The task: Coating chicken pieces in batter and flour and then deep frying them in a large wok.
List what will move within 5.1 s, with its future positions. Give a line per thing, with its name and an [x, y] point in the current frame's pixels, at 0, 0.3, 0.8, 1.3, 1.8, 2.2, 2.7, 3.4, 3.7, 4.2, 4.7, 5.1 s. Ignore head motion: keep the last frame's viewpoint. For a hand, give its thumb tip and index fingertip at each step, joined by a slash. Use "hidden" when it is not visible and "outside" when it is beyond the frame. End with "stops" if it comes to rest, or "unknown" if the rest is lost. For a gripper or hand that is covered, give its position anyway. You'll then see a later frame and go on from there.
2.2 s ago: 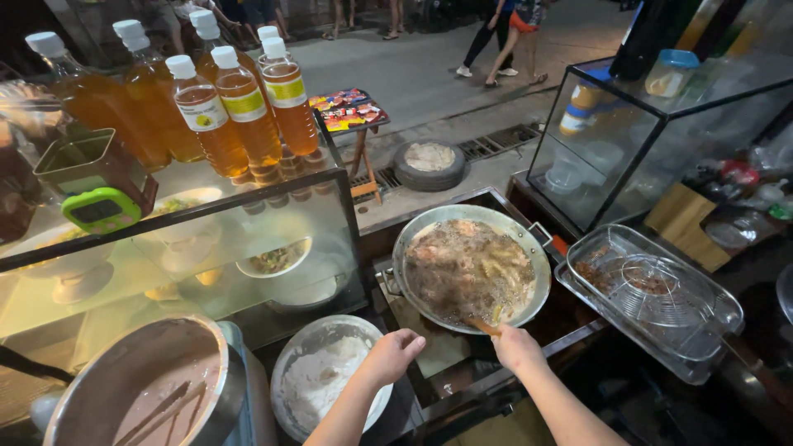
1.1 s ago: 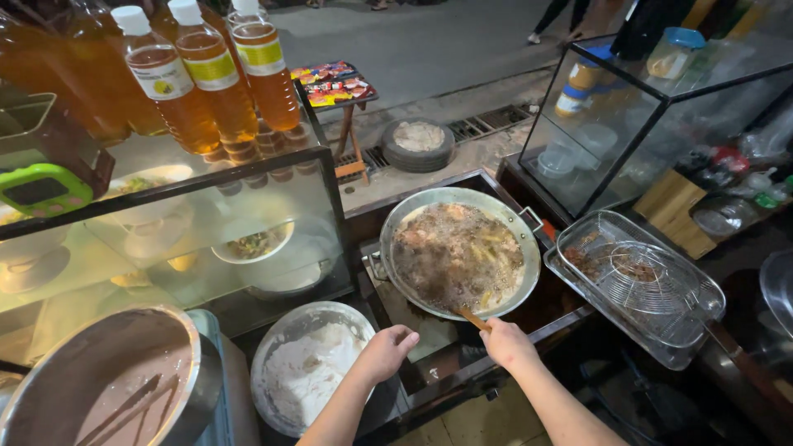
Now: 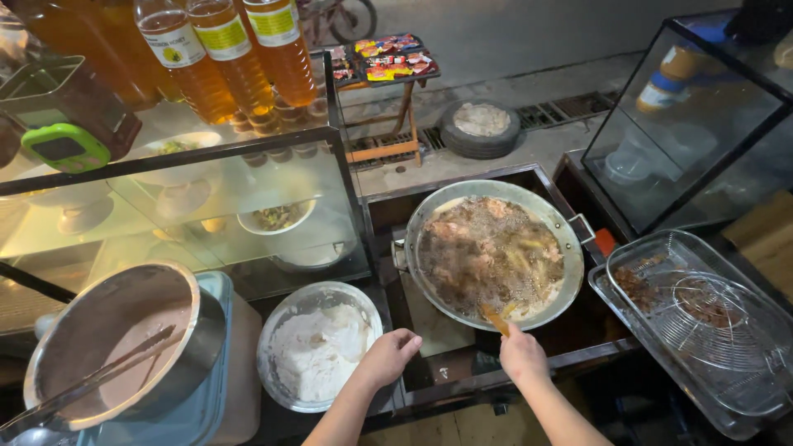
wooden spatula: [494, 318] [506, 316] [502, 307] [506, 304] [505, 304] [500, 297] [505, 296] [509, 293] [505, 296] stops
left hand: [416, 342]/[415, 348] [419, 340]/[417, 345] [420, 341]/[418, 347] [410, 348]/[408, 354] [412, 348]/[409, 353] [413, 346]/[410, 354] [417, 339]/[415, 347] [417, 331]/[416, 337] [412, 329]/[411, 335] stops
right hand: [506, 339]/[508, 329] [515, 339]/[516, 323] [514, 327]/[516, 320] [515, 327]/[520, 314] [515, 323]/[517, 322] [513, 314]/[509, 303] [520, 318]/[518, 306] [522, 319]/[520, 301] [523, 319]/[520, 303] [517, 313]/[511, 299] [516, 313]/[511, 297] [513, 316]/[514, 305]

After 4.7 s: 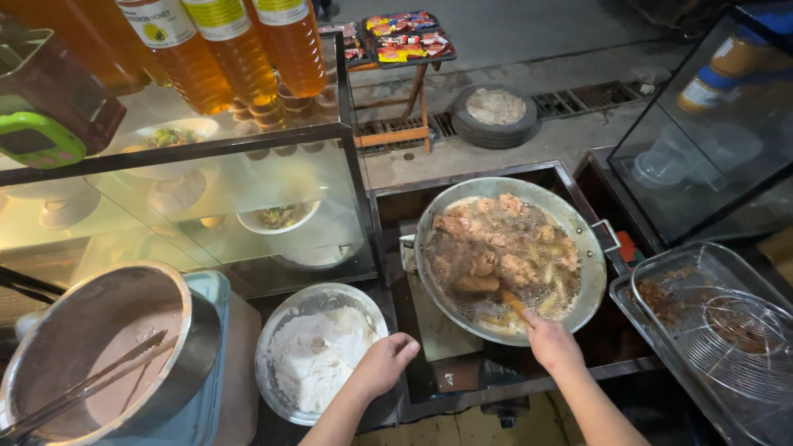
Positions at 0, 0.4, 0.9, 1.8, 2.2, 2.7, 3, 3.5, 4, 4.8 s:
wooden spatula: [513, 304] [515, 309] [523, 305] [513, 288] [504, 274] [503, 294] [499, 277] [498, 272] [512, 292] [505, 271]
left hand: [414, 347]/[414, 353] [415, 348]/[415, 355] [413, 347]/[414, 354] [413, 347]/[411, 353] [417, 348]/[417, 354] [419, 345]/[419, 352] [414, 349]/[414, 356] [420, 340]/[423, 346] [430, 339]/[431, 345] [421, 337]/[424, 343]
right hand: [532, 330]/[526, 311] [528, 333]/[529, 319] [535, 334]/[533, 312] [521, 311]/[521, 296] [515, 289]/[509, 276] [511, 298]/[508, 300] [507, 303]/[505, 283] [517, 290]/[504, 282] [516, 296]/[518, 332] [525, 292]/[516, 277]

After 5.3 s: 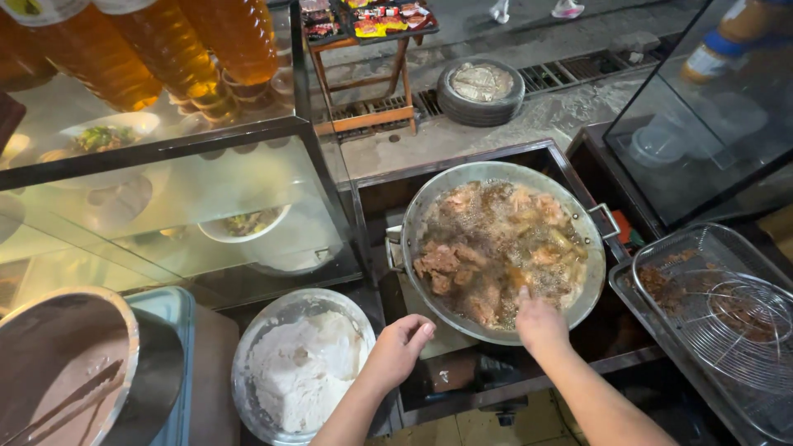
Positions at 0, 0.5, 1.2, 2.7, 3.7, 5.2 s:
wooden spatula: [517, 280] [500, 257] [541, 261] [492, 311] [494, 296] [483, 338]
left hand: [430, 329]/[432, 335] [417, 334]/[421, 339] [401, 337]/[406, 341] [409, 356]/[414, 361] [405, 355]/[413, 359] [364, 355]/[373, 361]
right hand: [525, 300]/[524, 294] [528, 282]/[505, 258] [574, 283]/[555, 271] [501, 347]/[499, 324] [503, 323]/[498, 303] [507, 373]/[503, 361]

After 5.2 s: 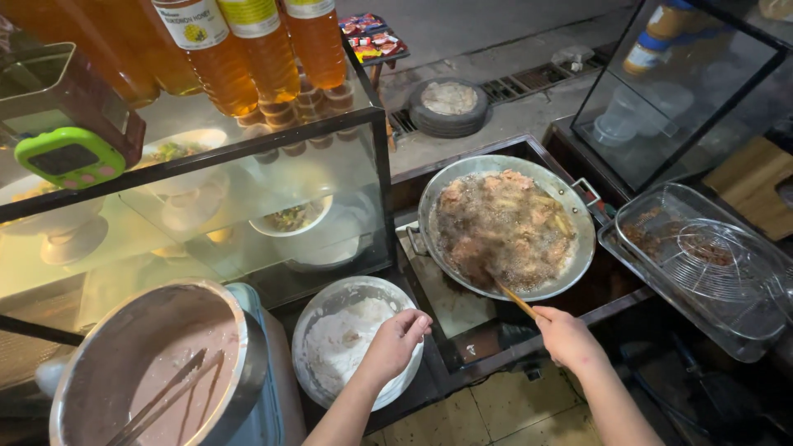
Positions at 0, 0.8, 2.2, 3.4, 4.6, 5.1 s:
wooden spatula: [514, 299] [511, 281] [473, 249] [477, 249] [517, 278] [508, 278]
left hand: [424, 320]/[430, 327] [450, 317]/[455, 322] [445, 325]/[452, 328] [425, 331]/[432, 337] [438, 320]/[445, 326] [437, 314]/[445, 320]
right hand: [541, 322]/[534, 316] [535, 302]/[526, 291] [484, 251]/[481, 257] [500, 256]/[499, 258] [527, 303]/[522, 297] [521, 301]/[510, 281]

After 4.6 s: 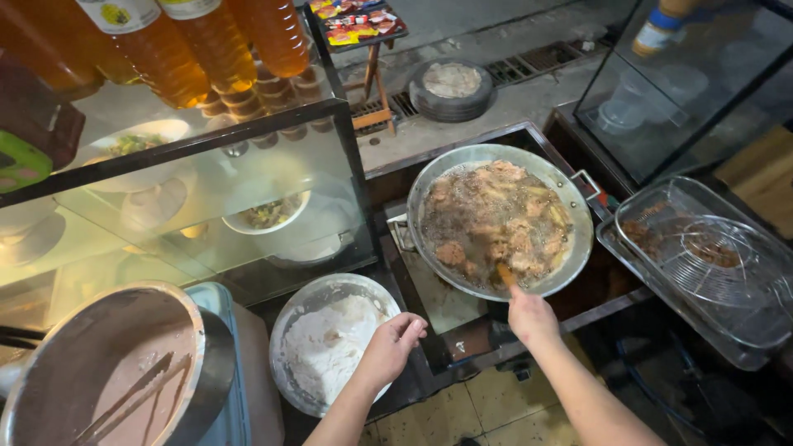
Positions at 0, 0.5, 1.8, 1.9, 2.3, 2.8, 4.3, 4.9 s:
wooden spatula: [507, 276] [498, 276] [497, 257] [501, 256] [550, 258] [585, 285] [549, 175] [556, 186]
left hand: [418, 324]/[426, 329] [418, 317]/[427, 323] [422, 319]/[430, 325] [420, 319]/[429, 322] [435, 311]/[441, 318] [460, 306]/[463, 312] [448, 305]/[455, 310] [449, 303]/[455, 307]
right hand: [516, 303]/[512, 296] [510, 300]/[500, 279] [508, 272]/[504, 267] [517, 268]/[514, 269] [594, 279]/[591, 273] [615, 301]/[611, 294] [573, 192]/[565, 189] [569, 198]/[564, 194]

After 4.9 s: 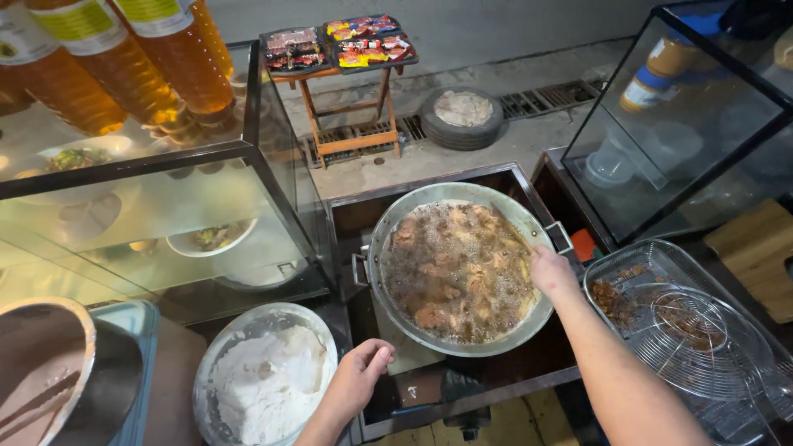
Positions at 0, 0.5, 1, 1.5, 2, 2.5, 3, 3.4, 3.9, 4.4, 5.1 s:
wooden spatula: [523, 240] [531, 225] [521, 328] [497, 391] [517, 405] [605, 349] [617, 301] [607, 302] [633, 321] stops
left hand: [386, 352]/[393, 357] [390, 346]/[396, 351] [380, 360]/[388, 368] [370, 398]/[377, 407] [413, 409]/[421, 420] [490, 407]/[496, 415] [455, 402]/[462, 407] [460, 405]/[465, 409] [474, 418]/[479, 421] outside/[435, 403] outside
right hand: [535, 255]/[534, 248] [558, 276]/[552, 262] [535, 389]/[538, 368] outside/[516, 431] outside/[550, 441] [618, 410]/[616, 392] [594, 327]/[588, 323] [592, 329]/[576, 332] [619, 405]/[607, 412] outside/[477, 416] outside

